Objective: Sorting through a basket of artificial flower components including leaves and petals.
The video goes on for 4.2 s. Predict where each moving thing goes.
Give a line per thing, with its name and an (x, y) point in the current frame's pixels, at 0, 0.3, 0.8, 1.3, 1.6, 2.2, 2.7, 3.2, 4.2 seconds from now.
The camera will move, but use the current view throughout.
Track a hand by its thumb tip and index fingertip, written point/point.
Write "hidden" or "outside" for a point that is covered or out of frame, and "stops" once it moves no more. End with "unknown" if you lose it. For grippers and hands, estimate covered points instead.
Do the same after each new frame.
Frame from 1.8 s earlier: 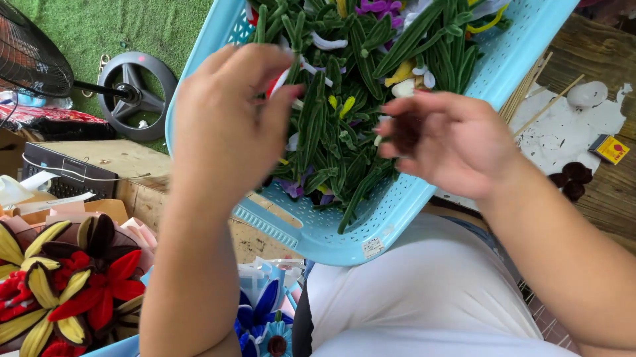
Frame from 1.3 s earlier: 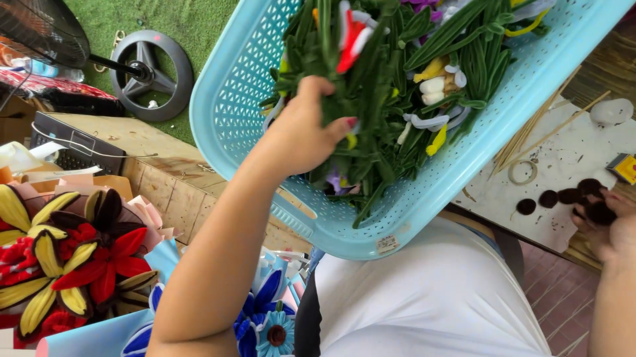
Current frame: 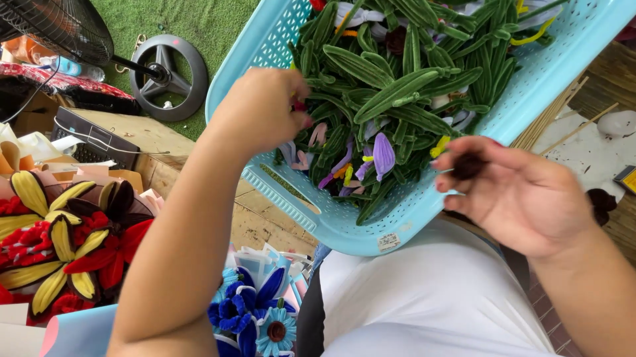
pile of green pipe-cleaner leaves and mixed petals: (397, 89) (396, 88) (408, 89) (418, 88) (412, 79) (418, 74) (425, 89) (420, 89) (424, 93)
dark brown flower center: (467, 165) (609, 154) (604, 220) (598, 221) (592, 222) (592, 222) (592, 222) (592, 222) hidden
left hand: (306, 121)/(303, 97) (314, 137)/(291, 86) (360, 107)/(347, 78) (385, 89)/(386, 95) (274, 82)/(268, 83) (361, 111)/(352, 107) (397, 17)/(381, 31) (410, 10)/(407, 30) (296, 105)/(313, 100)
right hand: (493, 151)/(455, 150) (622, 149)/(613, 124) (621, 229)/(632, 215) (498, 157)/(514, 129) (351, 197)/(322, 145) (421, 181)/(377, 154) (458, 105)/(464, 72) (470, 76)/(480, 58) (465, 78)/(460, 42)

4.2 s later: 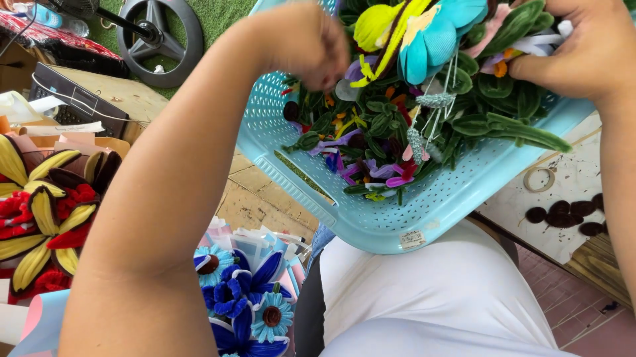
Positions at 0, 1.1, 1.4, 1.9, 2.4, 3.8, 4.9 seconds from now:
pile of green pipe-cleaner leaves and mixed petals: (457, 79) (457, 89) (455, 88) (460, 90) (457, 93) (456, 90) (454, 84)
left hand: (316, 81)/(336, 77) (333, 109)/(320, 102) (333, 101)/(354, 89) (330, 84)/(340, 69) (350, 62)/(343, 23) (329, 98)/(343, 34) (303, 98)/(305, 103)
right hand: (504, 65)/(507, 23) (502, 70)/(503, 26) (503, 71)/(505, 27) (500, 74)/(497, 33) (508, 72)/(518, 28) (500, 70)/(499, 25) (500, 76)/(498, 23)

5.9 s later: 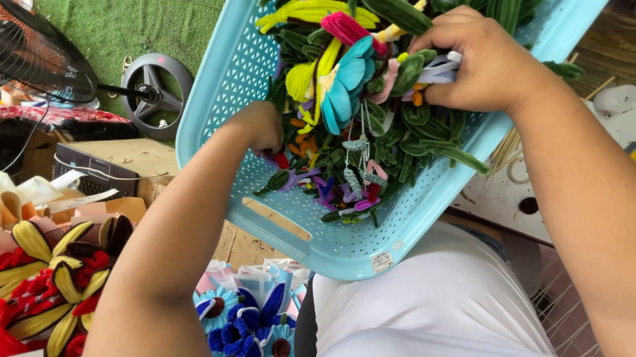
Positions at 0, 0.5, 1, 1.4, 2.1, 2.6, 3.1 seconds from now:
pile of green pipe-cleaner leaves and mixed petals: (397, 99) (381, 102) (409, 90) stops
small bunch of dark brown flower centers: hidden hidden (289, 139) (563, 218) (585, 199) (594, 191) (594, 191)
bunch of orange pipe-cleaner pieces: hidden hidden hidden hidden (373, 121) (389, 126) hidden
left hand: (275, 150)/(274, 149) (278, 122)/(264, 123) (311, 58)/(314, 63) (394, 162)/(397, 160) (379, 121)/(379, 120) (388, 128)/(379, 131) (295, 152)/(278, 137)
right hand: (429, 93)/(412, 53) (422, 108)/(408, 76) (523, 82)/(428, 34) (633, 127)/(599, 146) (613, 166)/(634, 149) (370, 156)/(373, 86) (306, 185)/(302, 189)

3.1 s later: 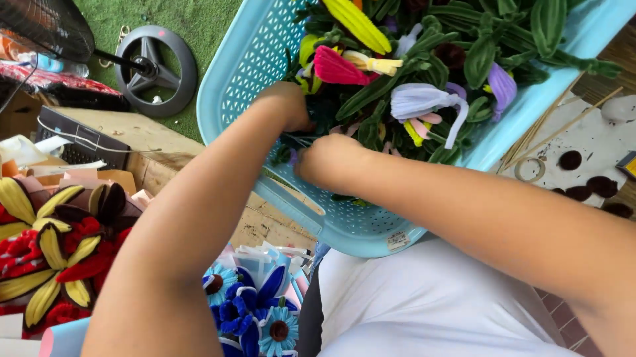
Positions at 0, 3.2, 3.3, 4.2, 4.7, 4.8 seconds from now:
bunch of orange pipe-cleaner pieces: hidden hidden outside (460, 49) hidden hidden
long brown pipe-cleaner stem: hidden hidden (445, 38) outside (433, 27) (433, 27)

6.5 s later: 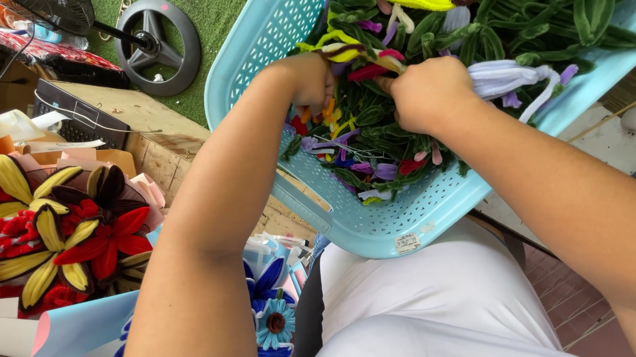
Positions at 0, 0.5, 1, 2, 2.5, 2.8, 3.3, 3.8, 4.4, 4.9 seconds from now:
pile of green pipe-cleaner leaves and mixed petals: (447, 50) (490, 53) (490, 53) (490, 53) (433, 72) (416, 69) (417, 70) (427, 71) (422, 68) (429, 62)
bunch of orange pipe-cleaner pieces: hidden (409, 100) outside (621, 168) (587, 164) stops
left hand: (314, 112)/(321, 110) (352, 101)/(359, 97) (449, 126)/(475, 95) (329, 159)/(323, 149) (343, 145)/(332, 140) (330, 96)/(308, 92) (343, 159)/(342, 159) (336, 138)/(340, 139) (322, 135)/(330, 129) (335, 141)/(349, 143)
right hand: (407, 106)/(377, 79) (411, 24)/(377, 51) outside (501, 178)/(498, 166) (388, 179)/(373, 175) (429, 145)/(404, 146) (443, 126)/(433, 124) (440, 120)/(429, 124) stops

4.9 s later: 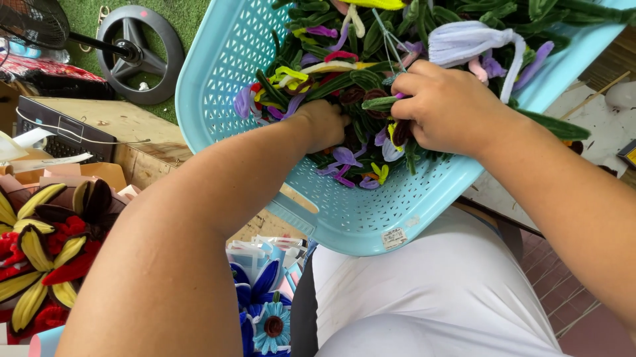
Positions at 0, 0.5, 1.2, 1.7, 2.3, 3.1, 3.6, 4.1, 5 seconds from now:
pile of green pipe-cleaner leaves and mixed petals: (402, 55) (408, 58) (405, 59) (409, 55) (406, 62) (406, 62) (406, 62) (410, 71) (408, 70)
dark brown flower center: (401, 132) (398, 133) (398, 131) (398, 133) (413, 134) (443, 135) (446, 164) hidden hidden
left hand: (319, 140)/(334, 140) (322, 129)/(316, 125) (312, 129)/(297, 129) (317, 129)/(321, 137) (307, 131)/(305, 130) (328, 132)/(350, 125) (311, 122)/(309, 130) (359, 106)/(356, 109) (323, 152)/(322, 141)
right hand: (419, 115)/(406, 119) (415, 116)/(399, 118) (418, 115)/(406, 119) (419, 118)/(405, 121) (384, 155)/(397, 150) (425, 92)/(430, 118) (410, 141)/(445, 147) (338, 193)/(333, 201) (347, 135)/(368, 119)

